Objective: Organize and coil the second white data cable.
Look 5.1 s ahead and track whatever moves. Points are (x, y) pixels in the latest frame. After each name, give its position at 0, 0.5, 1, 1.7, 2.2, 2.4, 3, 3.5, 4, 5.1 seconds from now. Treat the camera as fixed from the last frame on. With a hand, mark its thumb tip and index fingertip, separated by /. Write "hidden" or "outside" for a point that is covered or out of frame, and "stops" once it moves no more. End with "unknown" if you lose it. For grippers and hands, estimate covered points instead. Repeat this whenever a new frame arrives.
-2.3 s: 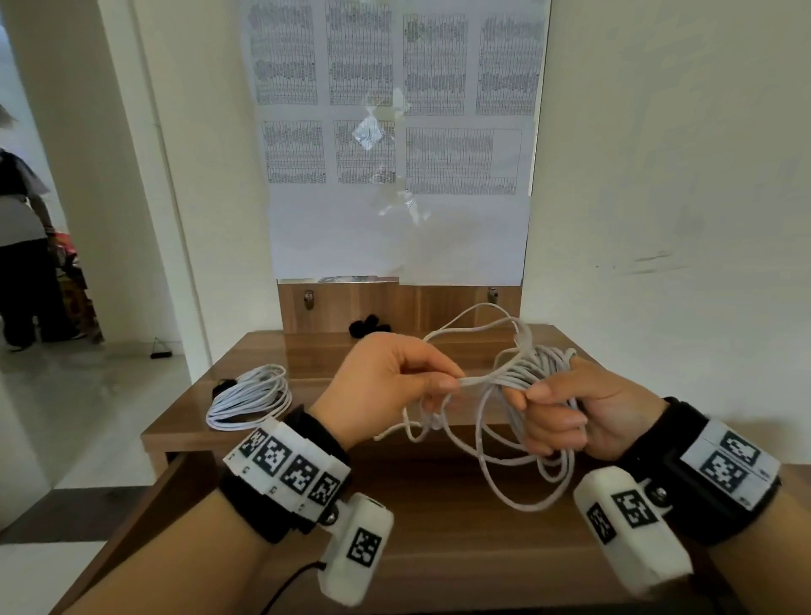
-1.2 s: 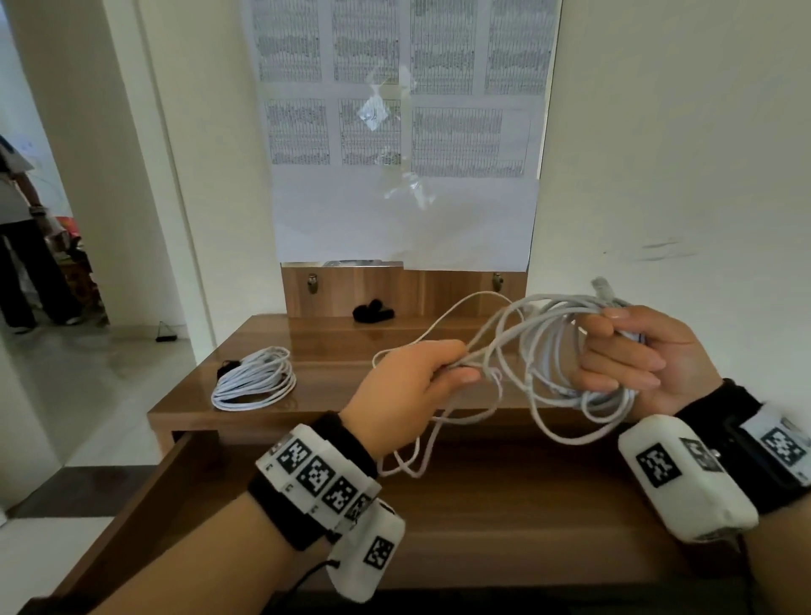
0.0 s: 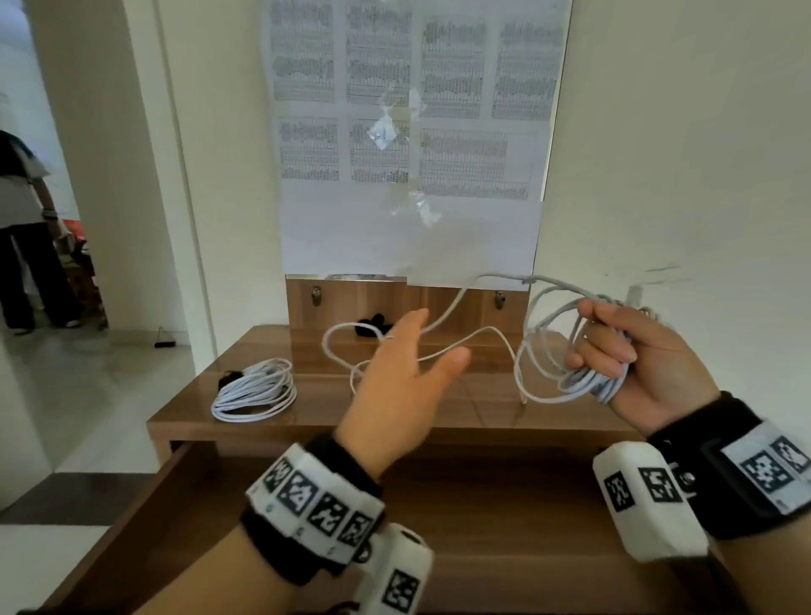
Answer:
white data cable: (566, 345) (557, 368) (609, 378) (607, 369) (509, 405) (510, 425) (617, 293) (540, 350) (508, 431) (502, 400)
left hand: (460, 353)/(426, 301) (451, 324)/(440, 354) (423, 355)/(379, 386) (448, 448)/(423, 468) (503, 320)/(477, 354) (515, 331)/(475, 356) (459, 442)/(486, 432) (485, 478)/(489, 496) (493, 350)/(448, 364) (490, 306)/(484, 328)
right hand: (595, 303)/(585, 308) (585, 307)/(598, 349) (598, 375)/(658, 415) (597, 318)/(602, 337) (520, 331)/(491, 373) (508, 352)/(485, 400) (657, 234)/(642, 265) (514, 317)/(497, 319) (516, 331)/(488, 407) (490, 367)/(482, 385)

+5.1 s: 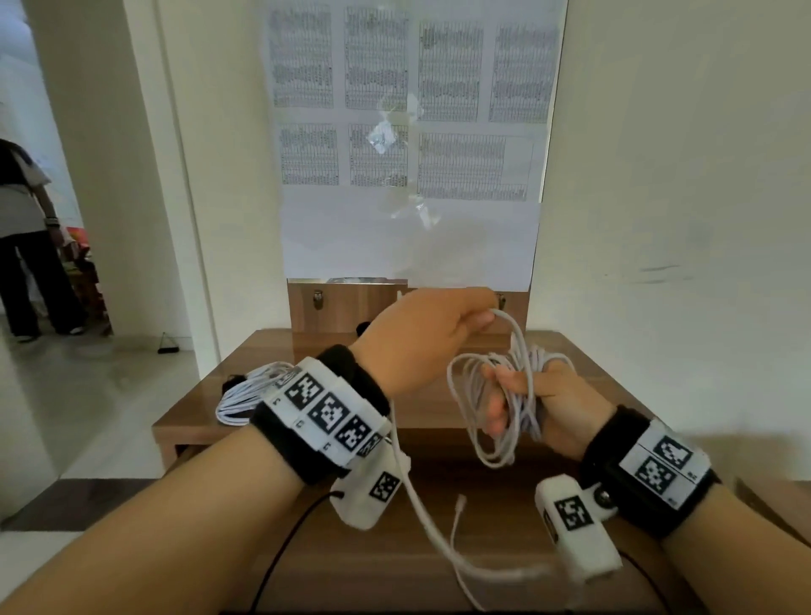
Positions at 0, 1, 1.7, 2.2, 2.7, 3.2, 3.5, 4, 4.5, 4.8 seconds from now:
white data cable: (501, 399) (604, 321) (517, 410) (520, 398) (516, 402) (515, 426) (509, 426) (530, 411) (565, 413) (560, 429)
left hand: (487, 307)/(482, 328) (476, 454)/(495, 465) (495, 394)/(495, 391) (471, 330)/(420, 296) (370, 280)/(386, 312) (406, 319)/(422, 347) (434, 350)/(440, 380) (408, 317)/(473, 316) (391, 277)/(431, 325) (392, 329)/(414, 321)
right hand: (488, 367)/(481, 385) (542, 324)/(547, 343) (496, 341)/(495, 390) (490, 376)/(497, 390) (498, 395)/(493, 388) (483, 412)/(468, 419) (493, 392)/(491, 410) (503, 390)/(513, 404) (528, 404)/(548, 422) (536, 402)/(559, 420)

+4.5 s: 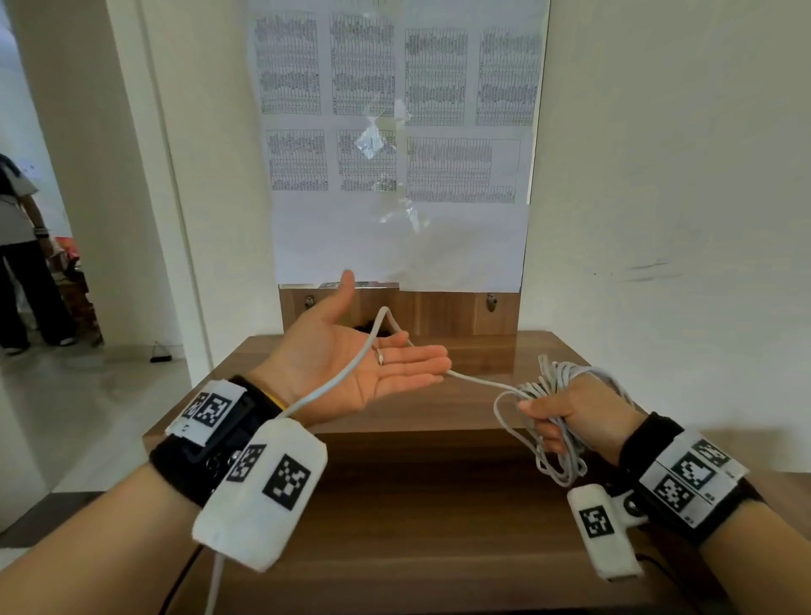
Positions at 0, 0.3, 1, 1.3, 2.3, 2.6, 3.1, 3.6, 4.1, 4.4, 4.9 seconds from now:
white data cable: (553, 412) (548, 428) (518, 332) (483, 448) (523, 362) (508, 453) (551, 316) (495, 460) (484, 388) (495, 347) (511, 365)
left hand: (378, 282)/(419, 328) (381, 333)/(403, 325) (482, 414)/(501, 406) (464, 386)/(491, 362) (499, 403)/(518, 394) (451, 349)/(444, 350) (468, 500)/(486, 505) (446, 366)/(461, 371) (499, 492)/(456, 420) (531, 529)/(578, 528) (517, 434)/(510, 407)
right hand: (518, 405)/(538, 422) (525, 402)/(547, 419) (474, 351)/(481, 370) (482, 386)/(497, 435) (477, 392)/(478, 405) (531, 348)/(518, 436) (566, 281)/(564, 310) (505, 378)/(498, 435) (499, 327)/(506, 361) (519, 293)/(511, 330) (473, 363)/(485, 392)

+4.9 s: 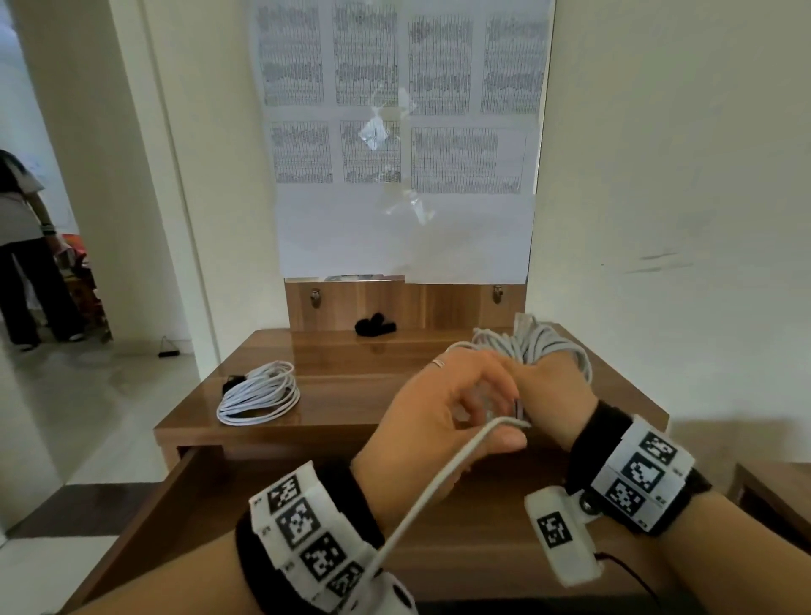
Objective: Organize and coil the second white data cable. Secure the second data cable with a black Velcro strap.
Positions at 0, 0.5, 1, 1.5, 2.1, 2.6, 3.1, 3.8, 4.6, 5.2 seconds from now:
white data cable: (520, 355) (497, 405) (478, 430) (460, 434) (443, 418) (446, 405) (447, 403) (448, 437) (460, 465) (462, 475)
black Velcro strap: (375, 326) (375, 326) (375, 326) (375, 326) (375, 326) (375, 326) (385, 320) (380, 365) (442, 426) (471, 423)
left hand: (527, 423)/(520, 397) (492, 393)/(493, 441) (470, 414)/(487, 337) (459, 423)/(462, 395) (439, 379)/(448, 391) (366, 318)/(367, 321) (386, 326)/(373, 328) (376, 329)/(389, 341) (443, 424)/(444, 432) (457, 431)/(470, 412)
right hand: (481, 354)/(493, 383) (467, 365)/(467, 409) (446, 420)/(445, 431) (450, 420)/(457, 421) (444, 381)/(444, 388) (459, 380)/(475, 391) (464, 379)/(468, 381) (456, 408)/(450, 407) (456, 435)/(450, 435) (451, 432)/(438, 436)

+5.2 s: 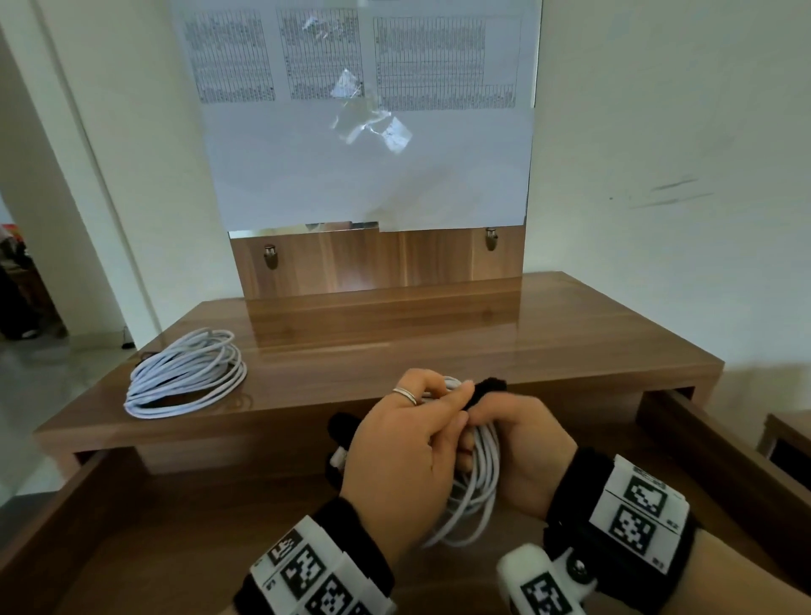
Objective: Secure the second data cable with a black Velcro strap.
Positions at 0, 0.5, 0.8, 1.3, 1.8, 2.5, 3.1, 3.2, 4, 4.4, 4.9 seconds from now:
white data cable: (471, 467) (444, 477) (444, 521) (455, 528) (456, 554) (492, 557) (485, 564) (482, 563) (470, 562) (467, 559) (471, 514)
black Velcro strap: (482, 391) (425, 478) (414, 537) (402, 520) (406, 545) (462, 591) (437, 558) (436, 540) (476, 491) (372, 460) (426, 415)
left hand: (460, 403)/(476, 375) (370, 381)/(404, 364) (433, 511)/(440, 448) (405, 412)/(452, 443) (411, 400)/(469, 471) (467, 493)/(505, 479) (435, 464)/(449, 484) (443, 475)/(477, 480) (439, 481)/(445, 492) (378, 416)/(368, 416) (444, 405)/(444, 426)
right hand: (450, 405)/(432, 413) (425, 436)/(428, 439) (410, 473)/(414, 488) (427, 483)/(416, 480) (426, 505)/(418, 490) (464, 514)/(454, 500) (455, 512)/(450, 505) (453, 512)/(450, 507) (457, 515)/(456, 492) (446, 500)/(434, 494) (455, 407)/(445, 458)

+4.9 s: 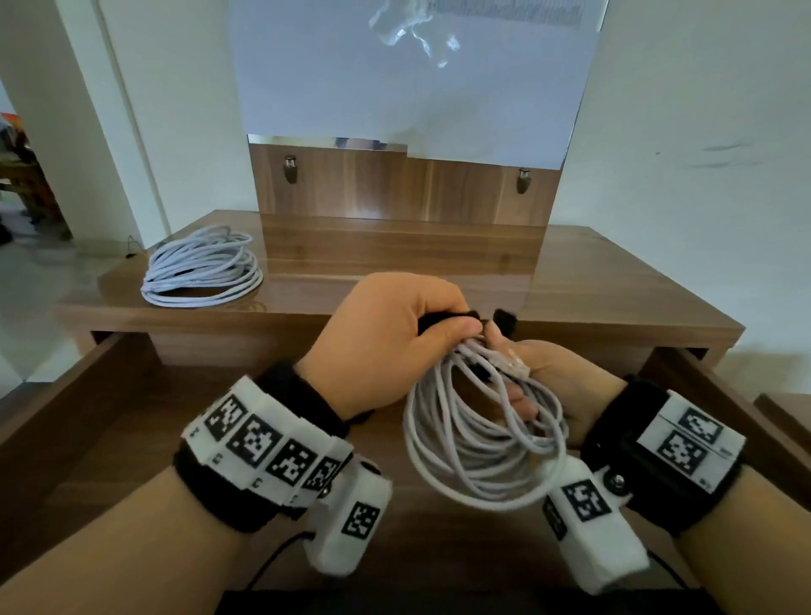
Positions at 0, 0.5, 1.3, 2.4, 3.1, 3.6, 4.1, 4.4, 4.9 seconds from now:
white data cable: (482, 425) (488, 454) (463, 464) (473, 452) (468, 428) (443, 456) (451, 480) (456, 488) (467, 464)
black Velcro strap: (456, 322) (482, 422) (445, 419) (464, 374) (476, 379) (443, 408) (443, 419) (443, 423) (466, 387)
left hand: (473, 317)/(470, 338) (503, 368)/(510, 392) (456, 393)/(464, 404) (450, 318)/(431, 353) (413, 299)/(438, 296) (424, 402)/(443, 407) (435, 422)/(471, 423) (424, 428)/(453, 431) (448, 358)/(417, 402)
right hand: (477, 327)/(465, 369) (465, 378)/(476, 399) (449, 420)/(441, 388) (452, 359)/(449, 388) (472, 385)/(495, 386) (436, 415)/(447, 399) (434, 434)/(434, 399) (433, 446)/(435, 406) (445, 427)/(453, 394)

